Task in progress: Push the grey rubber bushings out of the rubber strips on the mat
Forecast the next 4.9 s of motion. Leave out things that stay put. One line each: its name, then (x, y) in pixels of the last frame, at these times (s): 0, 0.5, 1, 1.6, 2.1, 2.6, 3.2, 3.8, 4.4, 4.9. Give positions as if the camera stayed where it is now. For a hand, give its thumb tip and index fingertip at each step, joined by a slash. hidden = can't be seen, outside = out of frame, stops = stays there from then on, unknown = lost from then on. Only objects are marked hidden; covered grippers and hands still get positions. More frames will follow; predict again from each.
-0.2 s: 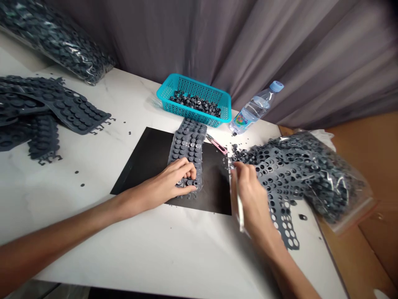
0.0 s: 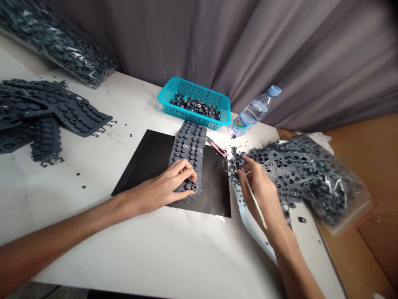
long metal tweezers: (254, 199) (221, 228) (219, 228) (209, 238) (243, 201) (229, 222) (228, 222) (229, 222) (228, 221) (222, 234)
left hand: (194, 191)/(195, 184) (186, 192)/(182, 186) (188, 194)/(184, 189) (189, 194)/(182, 190) (189, 198)/(183, 190) (190, 199)/(191, 184) (191, 200)/(190, 186) stops
right hand: (243, 174)/(243, 160) (194, 204)/(192, 199) (193, 200)/(191, 199) (193, 199)/(187, 189) (234, 175)/(237, 168) (203, 200)/(199, 198) (202, 198)/(199, 197) (202, 199)/(200, 198) (203, 198)/(200, 196) (200, 197)/(195, 189)

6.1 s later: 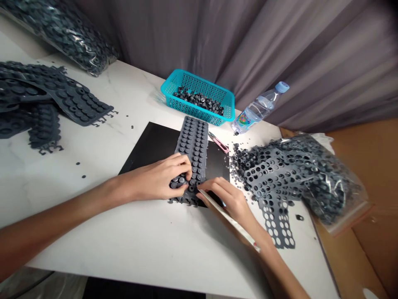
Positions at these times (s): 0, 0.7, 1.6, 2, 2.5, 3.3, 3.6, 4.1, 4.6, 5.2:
long metal tweezers: (229, 219) (224, 219) (229, 223) (227, 219) (224, 220) (252, 190) (233, 215) (234, 215) (228, 220) (246, 203)
left hand: (185, 184)/(188, 182) (186, 184)/(189, 181) (188, 187)/(191, 181) (187, 183)/(191, 181) (187, 184)/(191, 181) (188, 186)/(190, 184) (190, 189)/(193, 184) (192, 183)/(194, 182) stops
right hand: (201, 195)/(199, 192) (198, 192)/(195, 185) (201, 193)/(198, 184) (200, 195)/(198, 191) (199, 193)/(196, 183) (241, 170)/(243, 159) (209, 189)/(205, 185) (206, 195)/(201, 192) (203, 192)/(197, 184) (236, 172)/(235, 163)

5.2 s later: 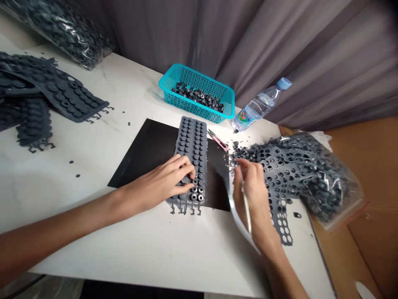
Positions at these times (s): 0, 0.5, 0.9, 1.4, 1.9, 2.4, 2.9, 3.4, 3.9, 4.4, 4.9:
long metal tweezers: (246, 202) (244, 215) (238, 218) (232, 228) (257, 205) (240, 214) (238, 212) (233, 216) (230, 222) (247, 203) (236, 215)
right hand: (236, 171)/(235, 161) (214, 191)/(210, 192) (211, 195)/(206, 192) (205, 192)/(202, 183) (234, 175)/(232, 164) (213, 190)/(208, 190) (210, 190)/(208, 191) (207, 187)/(202, 182) (210, 182)/(208, 174) (225, 175)/(225, 173) (207, 192)/(204, 191)

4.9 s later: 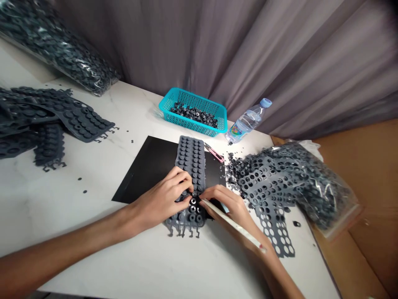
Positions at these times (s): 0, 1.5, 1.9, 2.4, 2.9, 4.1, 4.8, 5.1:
long metal tweezers: (233, 224) (244, 206) (229, 227) (230, 228) (224, 236) (228, 222) (221, 231) (231, 223)
right hand: (205, 203)/(202, 202) (229, 181)/(226, 173) (200, 205)/(200, 204) (200, 205)/(201, 203) (199, 203)/(196, 193) (201, 202)/(201, 199) (199, 197)/(197, 190) (219, 184)/(219, 174)

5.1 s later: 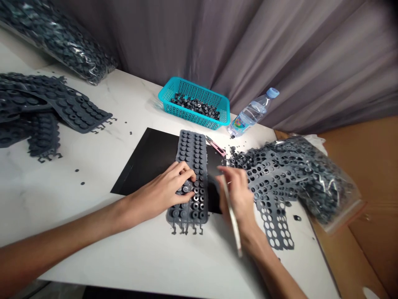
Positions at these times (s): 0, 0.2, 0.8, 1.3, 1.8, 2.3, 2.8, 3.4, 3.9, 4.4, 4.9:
long metal tweezers: (232, 216) (258, 197) (229, 218) (226, 215) (230, 214) (241, 213) (238, 214) (234, 223) (234, 215) (240, 216) (236, 217)
right hand: (221, 177)/(220, 167) (236, 171)/(234, 167) (203, 192)/(202, 192) (203, 190)/(200, 185) (217, 178)/(218, 170) (213, 190)/(212, 190) (210, 196)/(209, 196) (208, 192)/(204, 187) (214, 182)/(212, 177) (211, 196)/(210, 196) (209, 195)/(204, 188)

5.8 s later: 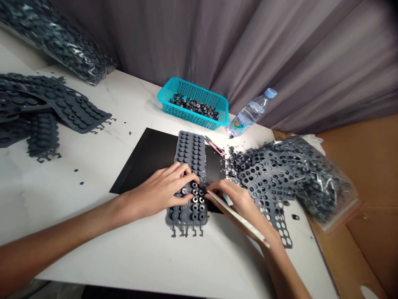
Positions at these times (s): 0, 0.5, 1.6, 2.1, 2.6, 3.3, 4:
long metal tweezers: (238, 218) (233, 221) (239, 213) (231, 213) (229, 213) (235, 201) (229, 214)
right hand: (211, 195)/(209, 193) (207, 193)/(205, 190) (214, 185)/(213, 179) (205, 191)/(206, 188) (204, 189)/(206, 187) (228, 173)/(229, 166) (203, 190)/(204, 188)

